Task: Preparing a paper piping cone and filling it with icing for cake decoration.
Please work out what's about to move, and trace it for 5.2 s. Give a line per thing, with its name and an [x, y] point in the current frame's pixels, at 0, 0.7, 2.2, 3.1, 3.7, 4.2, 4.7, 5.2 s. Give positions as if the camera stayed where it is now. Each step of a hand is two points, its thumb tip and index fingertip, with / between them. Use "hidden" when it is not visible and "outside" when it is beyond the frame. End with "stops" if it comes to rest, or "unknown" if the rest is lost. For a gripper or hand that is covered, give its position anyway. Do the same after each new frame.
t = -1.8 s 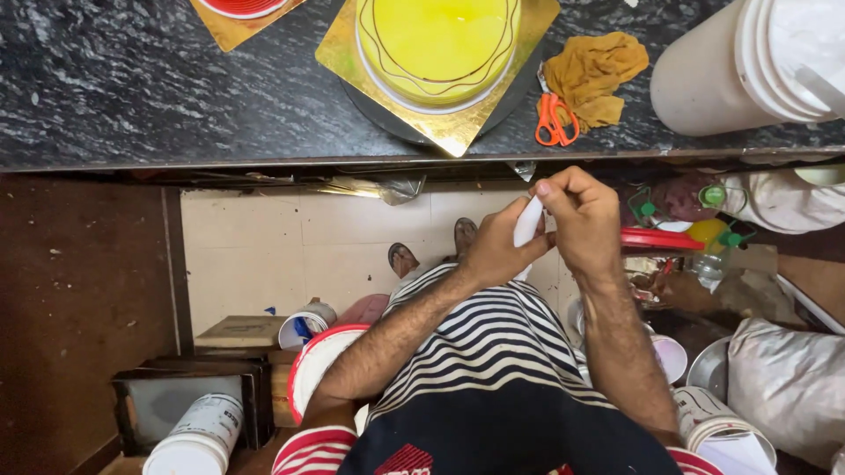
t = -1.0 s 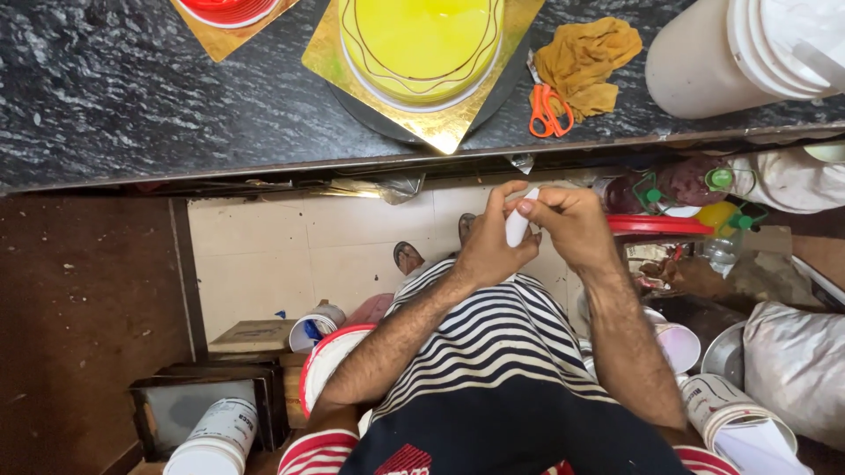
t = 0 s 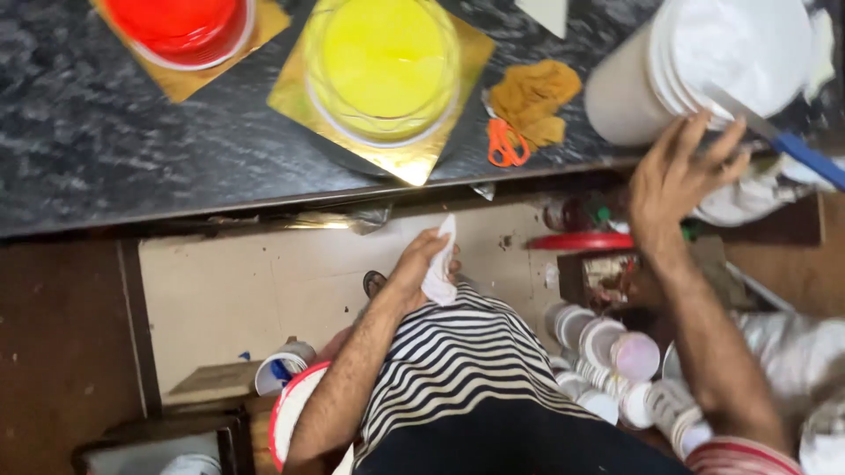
white paper piping cone: [441, 264] [431, 262] [533, 265] [542, 269] [544, 272] [543, 272] [546, 272] [449, 271]
orange-handled scissors: [503, 136] [509, 187] [559, 308] [574, 307] [569, 310] [569, 311] [566, 312] [510, 173]
left hand: [443, 231]/[445, 230] [427, 240]/[433, 231] [536, 257]/[531, 212] [538, 260]/[540, 214] [541, 261]/[544, 220] [540, 262]/[544, 223] [542, 259]/[549, 225] [440, 236]/[453, 235]
right hand: [664, 153]/[675, 134] [510, 199]/[511, 165] [530, 374]/[541, 294] [528, 397]/[549, 297] [526, 396]/[546, 301] [523, 399]/[543, 303] [522, 388]/[535, 307] [498, 195]/[511, 181]

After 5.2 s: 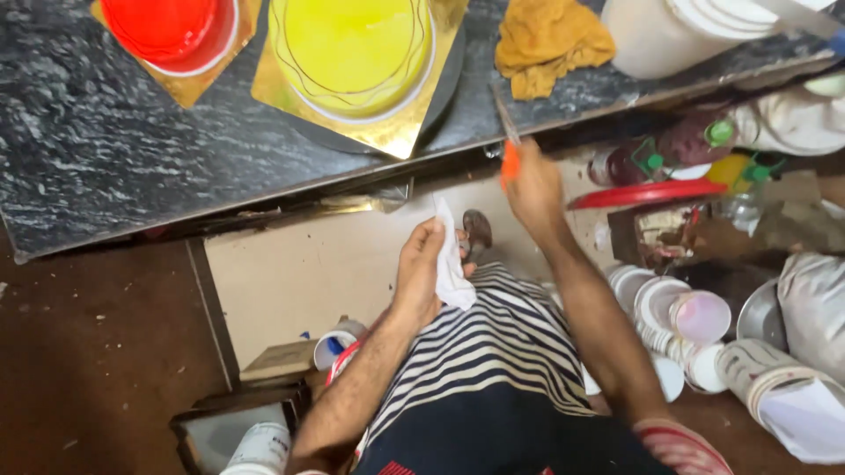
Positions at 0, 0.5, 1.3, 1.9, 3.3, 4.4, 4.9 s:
white paper piping cone: [450, 259] [433, 233] [605, 229] [626, 204] [608, 159] [517, 167] [536, 130]
orange-handled scissors: [510, 145] [499, 106] stops
left hand: [436, 225]/[452, 221] [404, 216]/[406, 201] [542, 236]/[546, 224] [537, 237]/[553, 188] [548, 91]/[563, 58] [394, 332]/[396, 327] [418, 334]/[419, 330]
right hand: [506, 169]/[518, 151] [487, 247]/[478, 221] [777, 193]/[684, 219] [778, 88]/[714, 156] [618, 118]/[607, 110] [469, 172]/[477, 161] unknown

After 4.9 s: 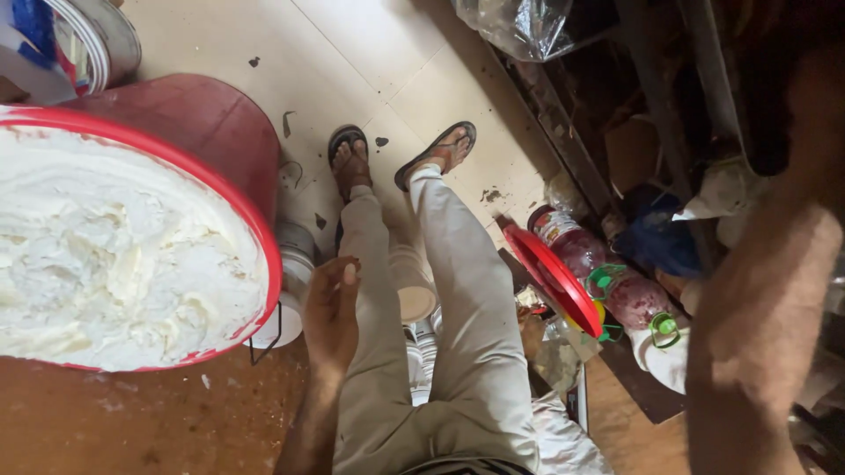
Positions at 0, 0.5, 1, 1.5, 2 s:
white paper piping cone: [762, 249] [814, 236] outside stops
red-orange-handled scissors: hidden hidden [549, 399] [801, 305] outside
blue pen-like stick: hidden hidden hidden [572, 287] [798, 178]
left hand: [350, 274]/[351, 263] [372, 285]/[370, 271] [541, 416]/[553, 395] [583, 296]/[560, 302] outside

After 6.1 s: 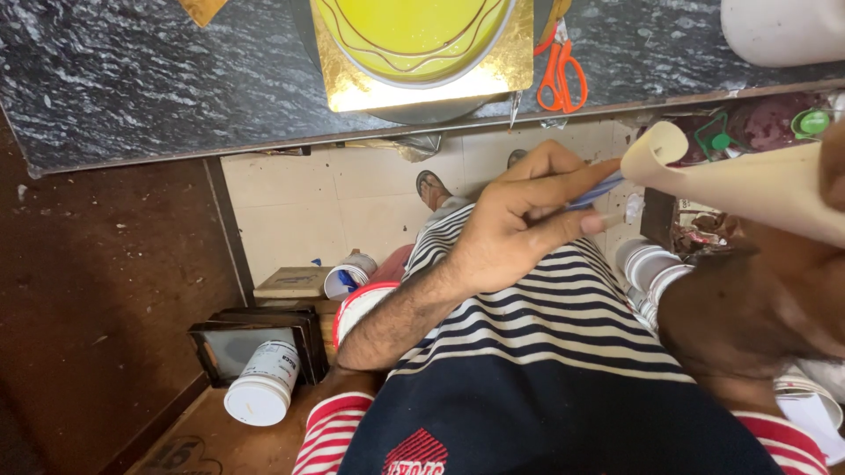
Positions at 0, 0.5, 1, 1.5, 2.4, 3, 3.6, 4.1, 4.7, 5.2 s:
white paper piping cone: hidden hidden outside [687, 17] stops
red-orange-handled scissors: [539, 50] [539, 50] [539, 50] [539, 50] [529, 119] [525, 149] [457, 335] [462, 315] [519, 199] [467, 125]
blue pen-like stick: [594, 193] [608, 199] [560, 206] hidden hidden hidden hidden [448, 217] [405, 176] [400, 182]
white icing rose: [654, 150] [661, 156] [603, 172] [431, 231] [424, 233] [402, 224] [427, 222] [428, 228] [477, 107] [420, 52]
left hand: [597, 230]/[610, 167] [590, 219]/[619, 182] [549, 215]/[577, 197] [451, 251]/[451, 234] [444, 245]/[442, 226] [431, 230]/[422, 210] [440, 225]/[428, 210] [447, 222]/[442, 207] [449, 185]/[424, 180] [442, 184]/[419, 199]

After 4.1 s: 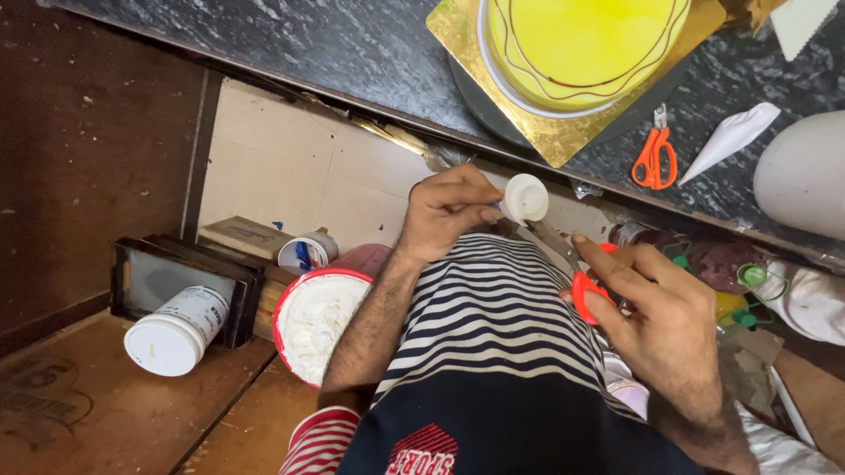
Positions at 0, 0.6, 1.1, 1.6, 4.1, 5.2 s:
white paper piping cone: [730, 140] [730, 140] [730, 140] [730, 140] [811, 259] [793, 266]
red-orange-handled scissors: [581, 272] [651, 193] [600, 118] [593, 105] [717, 100] [717, 100]
blue pen-like stick: [499, 207] [450, 161] [447, 164] [443, 163] [661, 226] [636, 232]
white icing rose: [526, 198] [630, 106] [574, 42] [569, 35] [595, 50] [595, 50]
left hand: [494, 212]/[500, 195] [485, 186]/[468, 171] [484, 182]/[459, 186] [481, 179]/[455, 182] [637, 244]/[683, 214] [630, 261]/[662, 219]
right hand: [578, 288]/[579, 241] [639, 236]/[659, 192] [604, 175]/[622, 128] [611, 156]/[615, 118] [837, 141]/outside [807, 296]/[807, 325]

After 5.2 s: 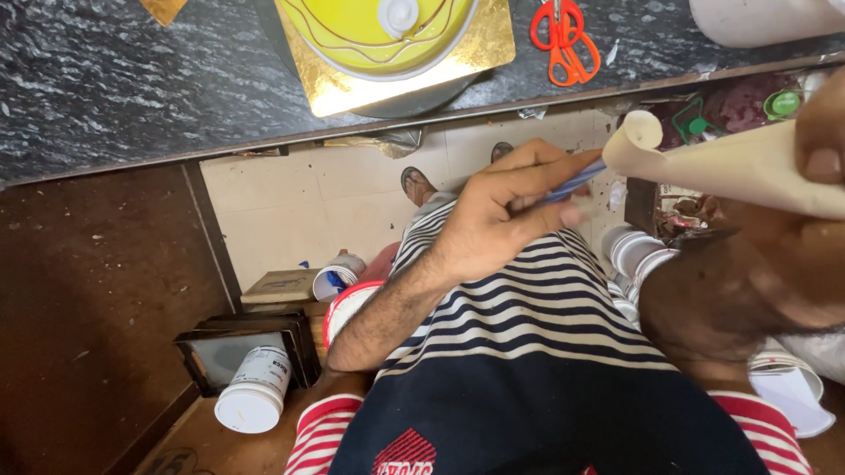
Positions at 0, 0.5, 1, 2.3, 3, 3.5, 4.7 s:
white paper piping cone: [746, 166] [747, 176] [753, 175] [605, 3] stops
red-orange-handled scissors: [557, 17] [557, 17] [557, 17] [571, 69] [408, 362] [225, 282] [310, 72]
blue pen-like stick: [573, 182] [582, 186] [586, 199] hidden hidden [430, 168] [380, 171]
white icing rose: [635, 140] [640, 142] [643, 140] [480, 188] [504, 172] [559, 11] [461, 8]
left hand: [578, 216]/[595, 156] [581, 221]/[600, 168] [574, 210]/[602, 177] [467, 211]/[461, 190] [482, 196]/[480, 180] [477, 182]/[456, 185] [426, 169]/[399, 189]
right hand: [822, 158]/[840, 188] [805, 162]/[840, 184] [834, 209]/[832, 218] [635, 23]/outside [588, 261]/[562, 208] [592, 155]/[593, 95] [570, 97]/[553, 61]

